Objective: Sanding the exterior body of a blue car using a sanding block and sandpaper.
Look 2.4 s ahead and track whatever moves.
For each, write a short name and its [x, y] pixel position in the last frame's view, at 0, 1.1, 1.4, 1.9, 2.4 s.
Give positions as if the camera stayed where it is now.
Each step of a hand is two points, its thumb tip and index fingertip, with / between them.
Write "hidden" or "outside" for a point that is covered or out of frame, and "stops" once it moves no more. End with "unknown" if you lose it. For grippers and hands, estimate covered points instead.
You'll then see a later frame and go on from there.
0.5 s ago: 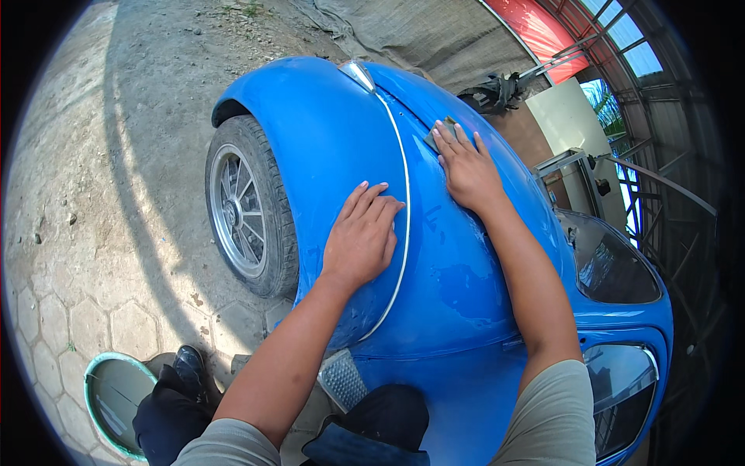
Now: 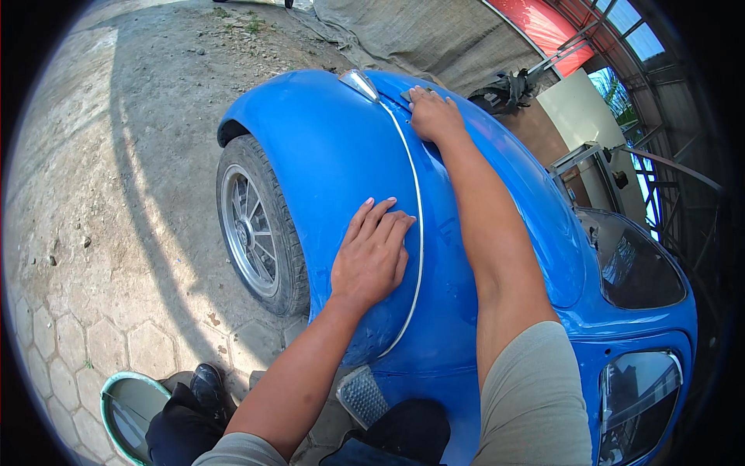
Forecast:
dark sandpaper sanding block: [413, 96] [425, 107] [421, 99] [438, 119] [414, 95]
left hand: [397, 242]/[410, 220] [401, 199]/[406, 179] [397, 201]/[401, 182] [390, 204]/[395, 184] [389, 209]/[394, 190]
right hand: [415, 108]/[414, 92] [426, 119]/[422, 102] [425, 110]/[422, 94] [443, 134]/[438, 113] [417, 104]/[415, 91]

